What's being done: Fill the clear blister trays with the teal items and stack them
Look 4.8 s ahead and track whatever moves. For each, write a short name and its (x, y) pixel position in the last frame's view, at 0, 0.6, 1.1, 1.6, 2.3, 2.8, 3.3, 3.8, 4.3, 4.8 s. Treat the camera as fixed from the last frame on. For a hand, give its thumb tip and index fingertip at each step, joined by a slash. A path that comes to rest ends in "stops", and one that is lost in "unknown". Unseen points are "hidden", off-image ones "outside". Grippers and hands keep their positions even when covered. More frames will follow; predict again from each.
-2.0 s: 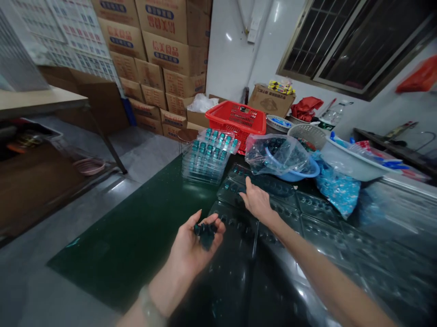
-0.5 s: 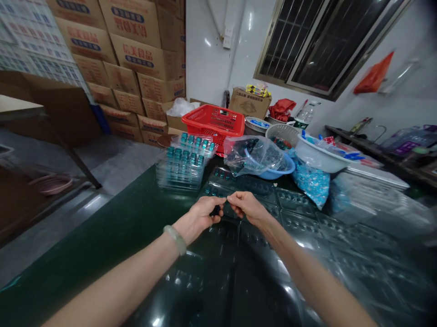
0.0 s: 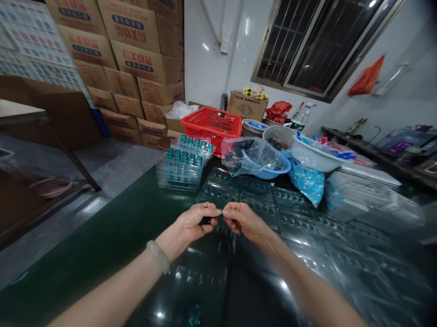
handful of teal plastic pieces: (206, 221) (201, 263) (207, 256) (203, 240) (187, 243) (190, 243) (198, 252) (202, 268) (203, 256) (184, 256)
small teal plastic piece: (223, 213) (219, 240) (218, 240) (227, 207) (221, 195) (224, 199) stops
small teal plastic piece: hidden hidden hidden hidden hidden hidden hidden (212, 245) (224, 229) (232, 196)
left hand: (221, 213)/(215, 209) (218, 238)/(216, 246) (218, 235)/(216, 238) (210, 222)/(213, 223) (191, 224)/(200, 225) (189, 225)/(202, 221) (199, 230)/(210, 229) (210, 244)/(212, 249) (212, 238)/(215, 238) (190, 240)/(195, 236)
right hand: (224, 213)/(227, 218) (219, 242)/(220, 242) (219, 249)/(216, 242) (227, 208)/(225, 203) (228, 196)/(223, 197) (207, 241)/(197, 232) (214, 247)/(207, 247) (217, 241)/(216, 248) (228, 226)/(226, 224) (234, 195)/(234, 195)

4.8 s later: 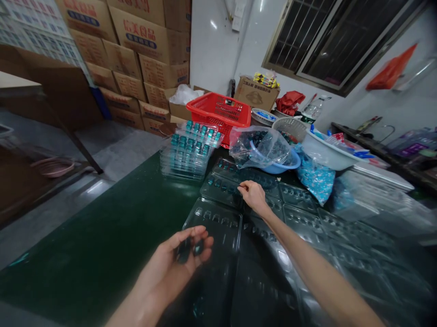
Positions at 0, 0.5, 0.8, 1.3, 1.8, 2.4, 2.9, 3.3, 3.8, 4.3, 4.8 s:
handful of teal plastic pieces: (189, 249) (179, 252) (178, 253) (186, 252) (185, 273) hidden hidden hidden hidden hidden (151, 274)
small teal plastic piece: hidden hidden hidden hidden hidden (201, 263) (208, 270) (208, 276) (204, 265) (194, 259) (199, 211)
left hand: (196, 233)/(201, 229) (185, 235)/(190, 230) (184, 237)/(190, 232) (187, 233)/(198, 227) (188, 250)/(197, 239) (202, 267)/(200, 263) (206, 272)/(200, 288) (205, 278)/(198, 295) (199, 267)/(201, 279) (192, 253)/(198, 271) (162, 246)/(172, 242)
right hand: (240, 188)/(239, 188) (243, 187)/(240, 187) (242, 189)/(239, 190) (238, 196)/(236, 184) (203, 272)/(197, 266) (204, 273)/(210, 268) (210, 283)/(213, 283) (210, 278)/(215, 285) (209, 270)/(207, 260) (198, 267)/(195, 265) (200, 212)/(202, 209)

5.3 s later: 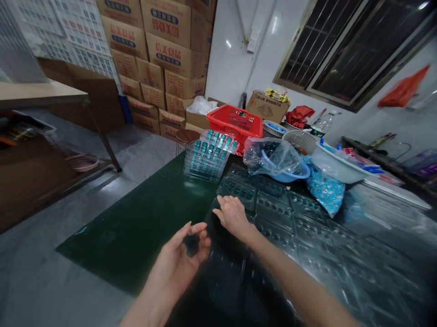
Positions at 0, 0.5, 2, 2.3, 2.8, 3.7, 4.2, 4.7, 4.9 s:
handful of teal plastic pieces: (192, 243) (201, 249) hidden hidden (194, 245) hidden hidden hidden hidden
small teal plastic piece: hidden hidden (223, 255) (223, 263) (226, 211) stops
small teal plastic piece: hidden hidden hidden hidden hidden (219, 249) (222, 256) (234, 259) (231, 262)
left hand: (195, 226)/(203, 225) (200, 232)/(211, 230) (218, 252)/(222, 259) (218, 255)/(222, 267) (199, 246)/(202, 235) (218, 257)/(214, 240) (223, 260)/(221, 247) (213, 259)/(223, 250) (224, 262)/(229, 266)
right hand: (217, 208)/(219, 201) (205, 265)/(202, 261) (227, 264)/(226, 258) (225, 271)/(224, 268) (226, 212)/(227, 210) (225, 252)/(219, 249) (227, 259)/(228, 261) (244, 264)/(243, 267) (238, 260)/(237, 268)

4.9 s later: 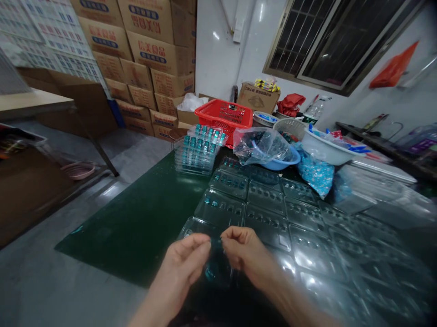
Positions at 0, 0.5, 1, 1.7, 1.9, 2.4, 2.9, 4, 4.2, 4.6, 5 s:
small teal plastic piece: (216, 243) (217, 239) (226, 204) (223, 206) stops
small teal plastic piece: hidden hidden (201, 238) (198, 234) (205, 236) (212, 254) (235, 205) (229, 208) (229, 207) (230, 210) (230, 210)
left hand: (210, 244)/(215, 247) (212, 238)/(213, 247) (204, 237)/(207, 228) (198, 233)/(203, 227) (205, 238)/(205, 230) (215, 254)/(215, 242) (195, 232)/(199, 230) (187, 248)/(188, 241) (203, 263)/(207, 249) (211, 264)/(211, 270) (210, 267)/(209, 265)
right hand: (222, 241)/(223, 248) (222, 250)/(217, 241) (229, 205)/(227, 202) (219, 219)/(215, 207) (208, 243)/(204, 236) (218, 256)/(212, 251) (238, 206)/(236, 206) (231, 207)/(232, 209) (229, 207)/(230, 210) (235, 224)/(231, 213) (227, 263)/(223, 263)

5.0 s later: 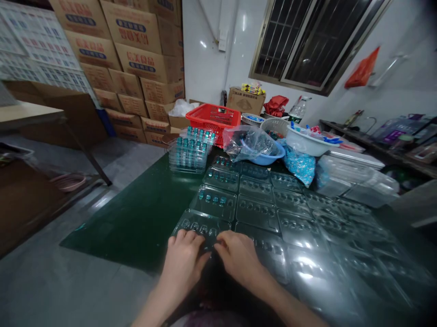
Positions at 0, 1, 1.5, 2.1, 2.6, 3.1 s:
left hand: (206, 248)/(205, 248) (221, 253)/(224, 239) (219, 247)/(221, 241) (218, 236)/(216, 240) (230, 242)/(224, 232) (223, 238)/(222, 233)
right hand: (220, 243)/(218, 244) (226, 247)/(224, 255) (225, 253)/(228, 256) (229, 248)/(232, 253) (233, 245)/(230, 247) (239, 245)/(238, 234)

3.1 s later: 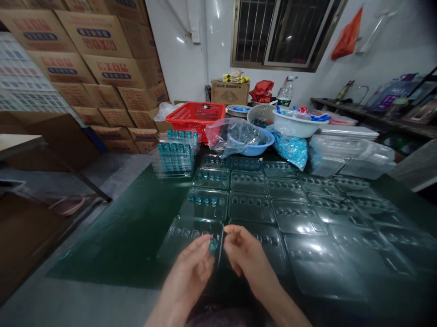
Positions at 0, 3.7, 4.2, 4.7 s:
small teal plastic piece: (214, 245) (214, 198) hidden hidden
left hand: (209, 243)/(210, 237) (208, 200)/(211, 196) (218, 195)/(220, 196) (220, 197)/(220, 200)

